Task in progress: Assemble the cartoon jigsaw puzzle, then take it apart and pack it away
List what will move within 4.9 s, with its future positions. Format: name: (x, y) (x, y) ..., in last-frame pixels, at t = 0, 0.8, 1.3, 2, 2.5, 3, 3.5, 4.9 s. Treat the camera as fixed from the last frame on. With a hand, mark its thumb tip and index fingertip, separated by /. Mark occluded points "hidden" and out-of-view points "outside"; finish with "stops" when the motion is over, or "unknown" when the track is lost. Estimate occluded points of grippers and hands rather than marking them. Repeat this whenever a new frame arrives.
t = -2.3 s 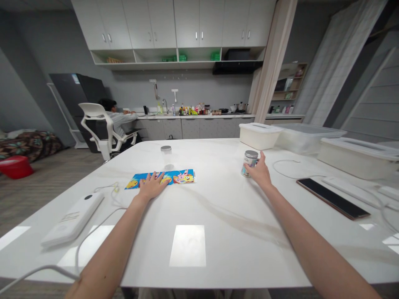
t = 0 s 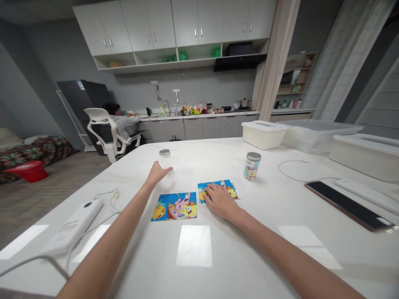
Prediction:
clear plastic jar: (166, 161) (190, 176) (205, 191) (181, 173) (198, 186) (217, 213) (206, 186) (206, 186)
silver jar lid: (165, 152) (193, 167) (214, 171) (248, 191) (252, 192) stops
left hand: (171, 168)/(159, 163) (196, 182)/(189, 176) (206, 199)/(200, 192) (188, 176)/(179, 173) (206, 194)/(197, 182) (214, 242)/(220, 203) (205, 199)/(205, 198) (209, 193)/(204, 179)
right hand: (204, 194)/(203, 194) (207, 183)/(207, 167) (216, 174)/(211, 162) (239, 195)/(244, 189) (250, 198)/(250, 188) (232, 201)/(229, 186) (220, 193)/(223, 176) (233, 194)/(229, 179)

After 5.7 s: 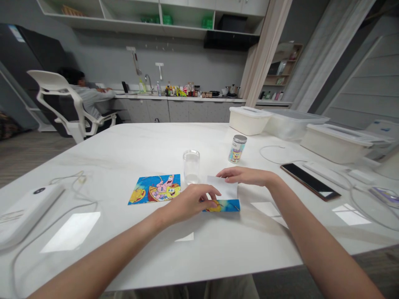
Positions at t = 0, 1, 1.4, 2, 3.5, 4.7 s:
cartoon picture sheet: (222, 195) (221, 196) (223, 200) (223, 202) (204, 134) (187, 166)
left hand: (216, 203)/(222, 201) (215, 199)/(222, 202) (218, 207)/(221, 201) (221, 208)/(216, 204) (197, 172)/(180, 153) (193, 173)/(190, 161)
right hand: (229, 182)/(217, 179) (231, 210)/(226, 199) (231, 209)/(223, 196) (227, 209)/(226, 199) (201, 134)/(208, 122) (189, 167)/(185, 158)

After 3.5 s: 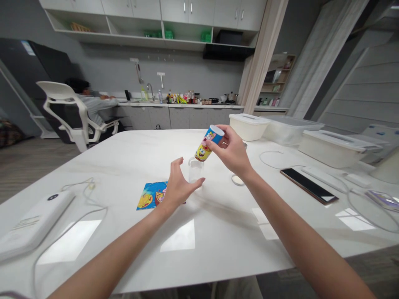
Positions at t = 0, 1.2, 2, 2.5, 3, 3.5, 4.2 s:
cartoon picture sheet: (209, 143) (193, 173) (195, 176) (197, 175) (199, 176) stops
left hand: (202, 178)/(186, 159) (198, 179)/(195, 167) (199, 183)/(196, 170) (198, 186)/(198, 170) (203, 187)/(202, 175) (163, 186)/(159, 179) (151, 205)/(156, 189)
right hand: (207, 143)/(212, 131) (195, 173)/(191, 164) (203, 159)/(200, 157) (199, 173)/(200, 158) (202, 181)/(200, 176) (214, 165)/(212, 152) (177, 201)/(173, 185)

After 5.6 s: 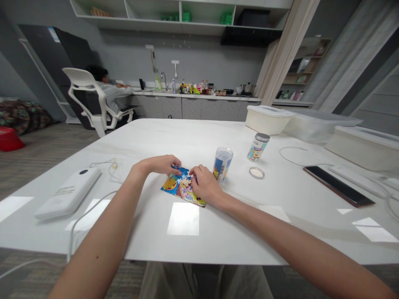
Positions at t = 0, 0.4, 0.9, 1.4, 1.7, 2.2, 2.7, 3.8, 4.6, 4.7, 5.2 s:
cartoon jigsaw puzzle: (186, 186) (184, 188) (186, 191) (187, 192) (188, 194) stops
left hand: (179, 176)/(175, 174) (180, 176)/(174, 175) (181, 175)/(177, 175) (186, 174)/(183, 173) (189, 172)/(186, 174) (189, 173)/(186, 173) (188, 175)/(188, 172) (185, 176)/(189, 174) (185, 182)/(186, 179) (185, 181)/(185, 179) (191, 189)/(191, 182)
right hand: (194, 178)/(190, 176) (184, 188)/(187, 181) (191, 173)/(188, 174) (186, 177)/(186, 166) (190, 175)/(189, 174) (192, 174)/(189, 173) (193, 173)/(192, 173) (195, 173)/(190, 173) (189, 180)/(188, 181) (190, 178)/(188, 181) (203, 187)/(204, 189)

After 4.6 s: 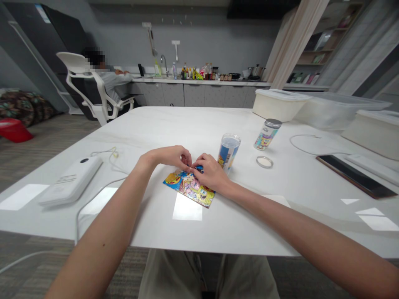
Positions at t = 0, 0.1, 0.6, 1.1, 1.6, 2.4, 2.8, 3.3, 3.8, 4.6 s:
cartoon jigsaw puzzle: (191, 185) (191, 185) (192, 185) (196, 187) (196, 186) (196, 187) (195, 185) (195, 183) (195, 181) (199, 179)
left hand: (188, 171)/(189, 168) (188, 170)/(188, 168) (194, 178)/(194, 171) (198, 184)/(200, 175) (201, 179)/(201, 178) (208, 178)/(207, 175) (202, 171)/(204, 172) (186, 180)/(185, 171) (182, 182)/(186, 172) (189, 176)/(185, 174)
right hand: (192, 168)/(191, 170) (193, 166)/(191, 170) (206, 176)/(208, 178) (208, 181)/(209, 177) (212, 172)/(207, 175) (211, 174)/(210, 173) (210, 176)/(210, 172) (204, 187)/(203, 179) (205, 191)/(203, 182) (207, 191)/(201, 188)

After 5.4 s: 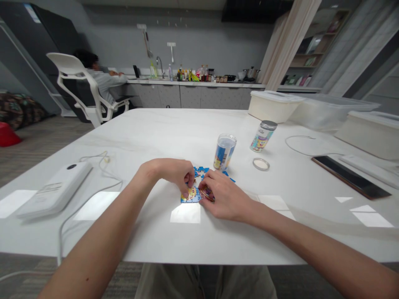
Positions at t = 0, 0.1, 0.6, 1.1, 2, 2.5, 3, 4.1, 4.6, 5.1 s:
cartoon jigsaw puzzle: (198, 187) (198, 187) (197, 184) (199, 184) (199, 183) (198, 183) (198, 184) (199, 183) (199, 181) (206, 186)
left hand: (185, 196)/(187, 191) (185, 197)/(186, 191) (188, 191)/(187, 187) (189, 188)/(186, 187) (190, 185)/(187, 189) (185, 184)/(182, 183) (178, 194)/(181, 191) (180, 198)/(182, 195) (182, 193)/(182, 186) (186, 178)/(184, 169)
right hand: (202, 198)/(202, 193) (203, 199)/(202, 193) (198, 195)/(194, 183) (201, 187)/(201, 190) (198, 190)/(199, 194) (200, 188)/(194, 185) (197, 195)/(194, 191) (193, 200)/(193, 200) (198, 191)/(192, 192) (215, 183)/(210, 184)

